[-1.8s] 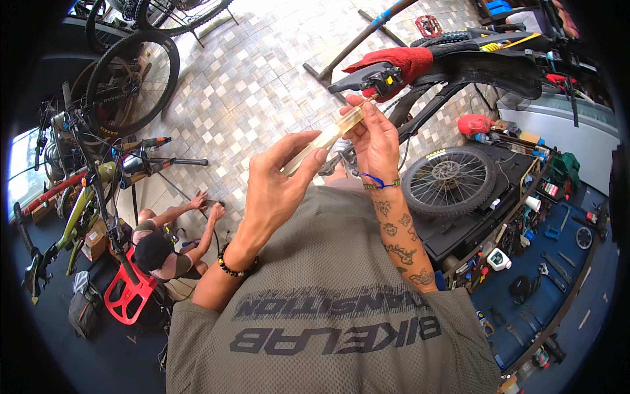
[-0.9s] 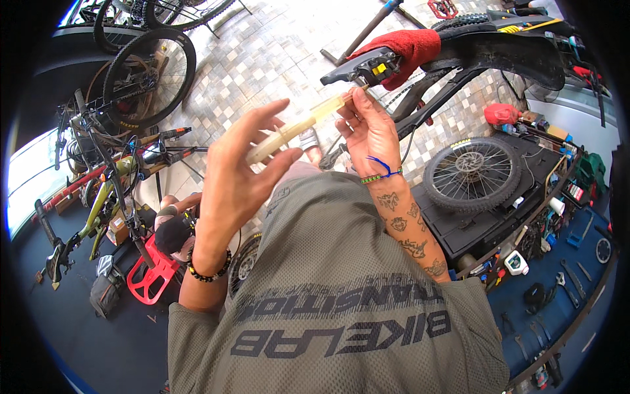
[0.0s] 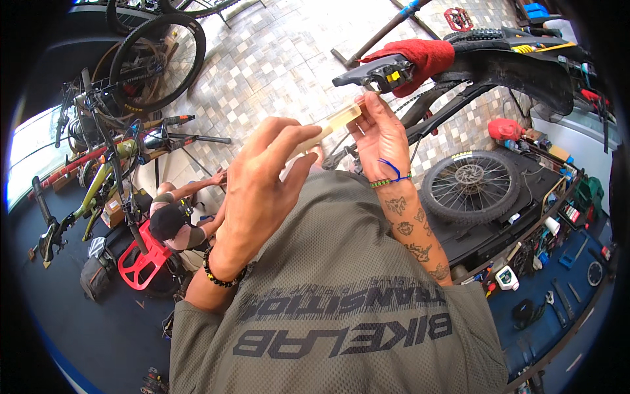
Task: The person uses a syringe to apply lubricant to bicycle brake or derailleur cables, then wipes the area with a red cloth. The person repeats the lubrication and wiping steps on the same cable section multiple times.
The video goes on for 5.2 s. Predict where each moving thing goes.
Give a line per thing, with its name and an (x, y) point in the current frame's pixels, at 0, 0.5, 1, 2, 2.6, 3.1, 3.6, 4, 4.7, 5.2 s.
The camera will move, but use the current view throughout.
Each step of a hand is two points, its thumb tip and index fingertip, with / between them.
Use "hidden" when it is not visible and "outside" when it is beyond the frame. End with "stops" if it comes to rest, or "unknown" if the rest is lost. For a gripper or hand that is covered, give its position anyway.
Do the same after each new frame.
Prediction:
translucent bleed syringe: (320, 132) (308, 121) (320, 140) (323, 134) (308, 135) (309, 131) (327, 147) (306, 129) (315, 132) (343, 146)
left hand: (310, 160)/(312, 129) (265, 131)/(266, 112) (302, 161)/(298, 132) (306, 155)/(302, 133) (298, 160)/(280, 120) (298, 153)/(286, 124) (310, 179)/(285, 119) (288, 174)/(261, 118) (262, 149)/(244, 110) (259, 139)/(254, 114)
right hand: (374, 97)/(367, 96) (380, 99)/(369, 92) (383, 97)/(372, 85) (387, 98)/(375, 92) (385, 97)/(372, 89) (381, 96)/(370, 97) (382, 94)/(369, 90) (384, 96)/(371, 90) (387, 95)/(376, 88) (387, 97)/(377, 91)

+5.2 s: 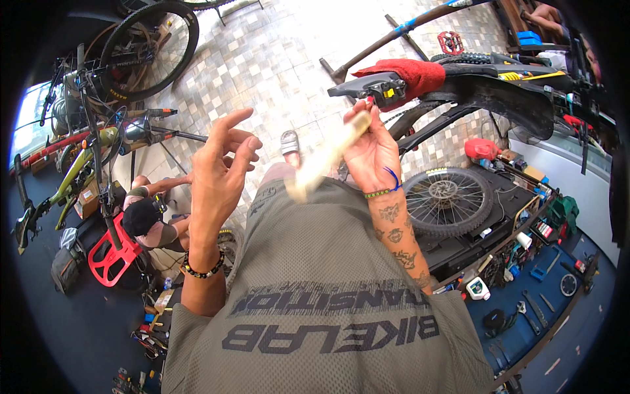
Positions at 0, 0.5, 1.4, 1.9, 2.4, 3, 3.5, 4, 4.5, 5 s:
translucent bleed syringe: (331, 155) (306, 147) (306, 128) (296, 127) (289, 124) (306, 137) (297, 128) (300, 128) (299, 125) (308, 126)
left hand: (253, 139)/(250, 113) (255, 140)/(254, 116) (268, 127)/(271, 105) (256, 128)/(258, 110) (246, 141)/(258, 109) (297, 173)/(295, 138) (297, 172)/(290, 116) (291, 161)/(288, 113) (292, 156)/(286, 107) (287, 156)/(283, 111)
right hand: (378, 111)/(369, 105) (369, 116)/(360, 110) (366, 110)/(360, 108) (368, 109)/(361, 105) (366, 113)/(359, 104) (372, 115)/(361, 106) (366, 113)/(358, 101) (369, 113)/(360, 103) (370, 114)/(361, 102) (394, 136)/(379, 124)

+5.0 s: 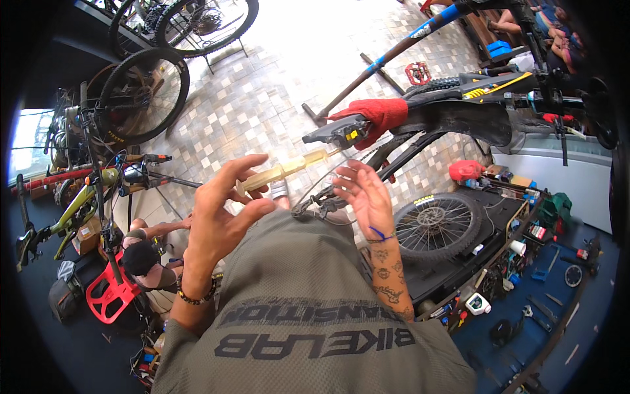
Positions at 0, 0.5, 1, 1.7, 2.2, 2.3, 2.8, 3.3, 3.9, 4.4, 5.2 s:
red cloth: (378, 115) (382, 113) (348, 136) (348, 138) (354, 122) (359, 115) (369, 144) (369, 144) hidden hidden hidden
translucent syringe with brass tip: hidden hidden hidden hidden hidden hidden (483, 280) (483, 280) (491, 288) (498, 295) (496, 300)
left hand: (267, 197)/(262, 161) (193, 165)/(223, 154) (173, 169)/(209, 165) (184, 166)/(218, 162) (191, 168)/(219, 166) (194, 169)/(220, 167) (282, 243)/(282, 243) (472, 278)/(473, 273) (479, 271)/(482, 271) (498, 290)/(499, 292) (497, 296)/(501, 294)
right hand: (364, 172)/(351, 163) (379, 127)/(398, 125) (346, 149)/(366, 120) (369, 146)/(364, 124) (389, 122)/(386, 101) (407, 119)/(405, 96) (363, 225)/(374, 213) (459, 299)/(461, 297) (467, 298)/(477, 304) (467, 293)/(480, 294) (484, 289)/(486, 289)

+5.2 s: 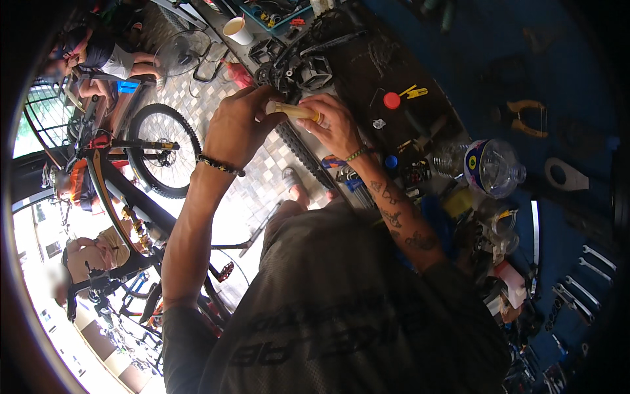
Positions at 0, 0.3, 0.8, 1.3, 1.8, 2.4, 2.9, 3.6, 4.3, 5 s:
translucent syringe with brass tip: (291, 110) (294, 113) (297, 114) (297, 113) (295, 112) (294, 110) (293, 111) (293, 111) (274, 148) (276, 158)
left hand: (279, 117)/(277, 99) (284, 118)/(280, 98) (287, 115)/(279, 110) (288, 117)/(274, 108) (293, 115)/(276, 103) (292, 115)/(272, 103) (290, 116)/(270, 106) (289, 112)/(272, 99) (254, 171)/(250, 163) (266, 183)/(263, 173)
right hand: (299, 122)/(303, 107) (295, 124)/(299, 109) (296, 123)/(299, 108) (297, 122)/(300, 107) (296, 123)/(300, 108) (296, 122)/(300, 106) (296, 122)/(300, 106) (296, 122)/(300, 106) (305, 149)/(318, 126) (287, 143)/(284, 134)

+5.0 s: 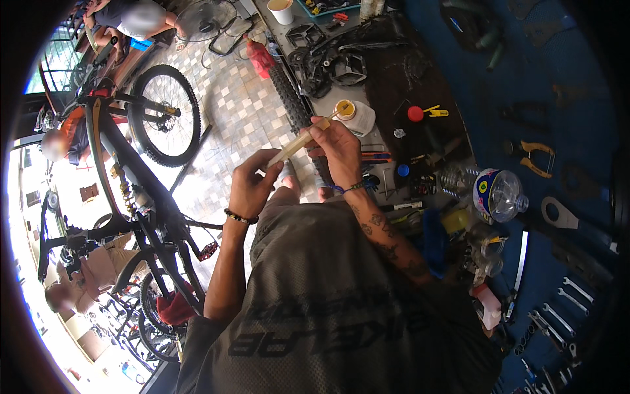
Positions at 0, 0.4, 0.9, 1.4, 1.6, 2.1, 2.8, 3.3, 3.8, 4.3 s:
red cloth: (176, 307) (176, 307) (176, 307) (176, 307) (176, 307) (180, 308) (142, 276) (140, 225) (148, 233) (143, 252)
translucent syringe with brass tip: (299, 142) (298, 117) (289, 62) (315, 59) (328, 95) (279, 124) (144, 254) (143, 209) (151, 220) (142, 235)
left hand: (281, 165)/(279, 155) (294, 150)/(307, 142) (276, 119)/(310, 90) (301, 116)/(319, 100) (280, 153)/(254, 105) (180, 309)/(191, 322) (140, 291)/(137, 280) (124, 227)/(119, 218) (125, 234)/(128, 225) (109, 266)/(115, 246)
right hand: (314, 129)/(311, 120) (292, 114)/(291, 88) (269, 62)/(264, 19) (297, 58)/(292, 17) (332, 69)/(331, 29) (276, 110)/(271, 90) (147, 260)/(142, 251) (142, 216)/(140, 207) (146, 222)/(138, 211) (144, 242)/(133, 229)

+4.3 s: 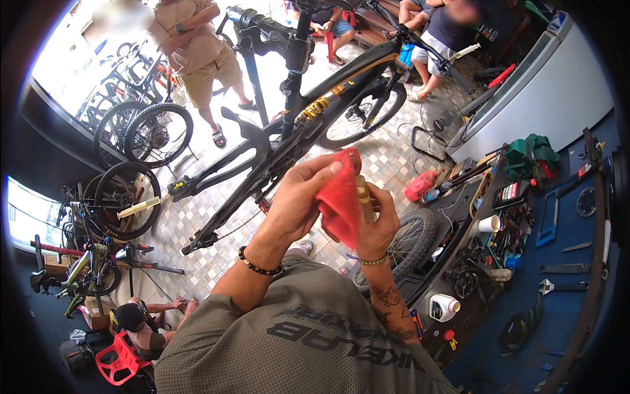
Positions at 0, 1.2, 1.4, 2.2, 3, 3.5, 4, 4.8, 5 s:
red cloth: (341, 197) (235, 181) (236, 186) stops
translucent syringe with brass tip: (364, 198) (401, 235) (427, 243) (521, 277) (518, 278) (502, 274) (459, 305) (447, 301) (447, 301)
left hand: (336, 159)/(348, 161) (319, 201)/(320, 190) (408, 260)/(412, 246) (492, 291)/(495, 282) (492, 291)/(487, 293) (486, 286)/(486, 292) (443, 301)/(438, 306) (434, 290)/(424, 304) (434, 289)/(425, 304)
right hand: (353, 199)/(367, 185) (405, 227)/(404, 215) (434, 245)/(432, 231) (523, 284)/(531, 274) (518, 282)/(530, 275) (513, 314)/(509, 305) (460, 308)/(466, 304) (450, 305)/(456, 300) (449, 305)/(456, 300)

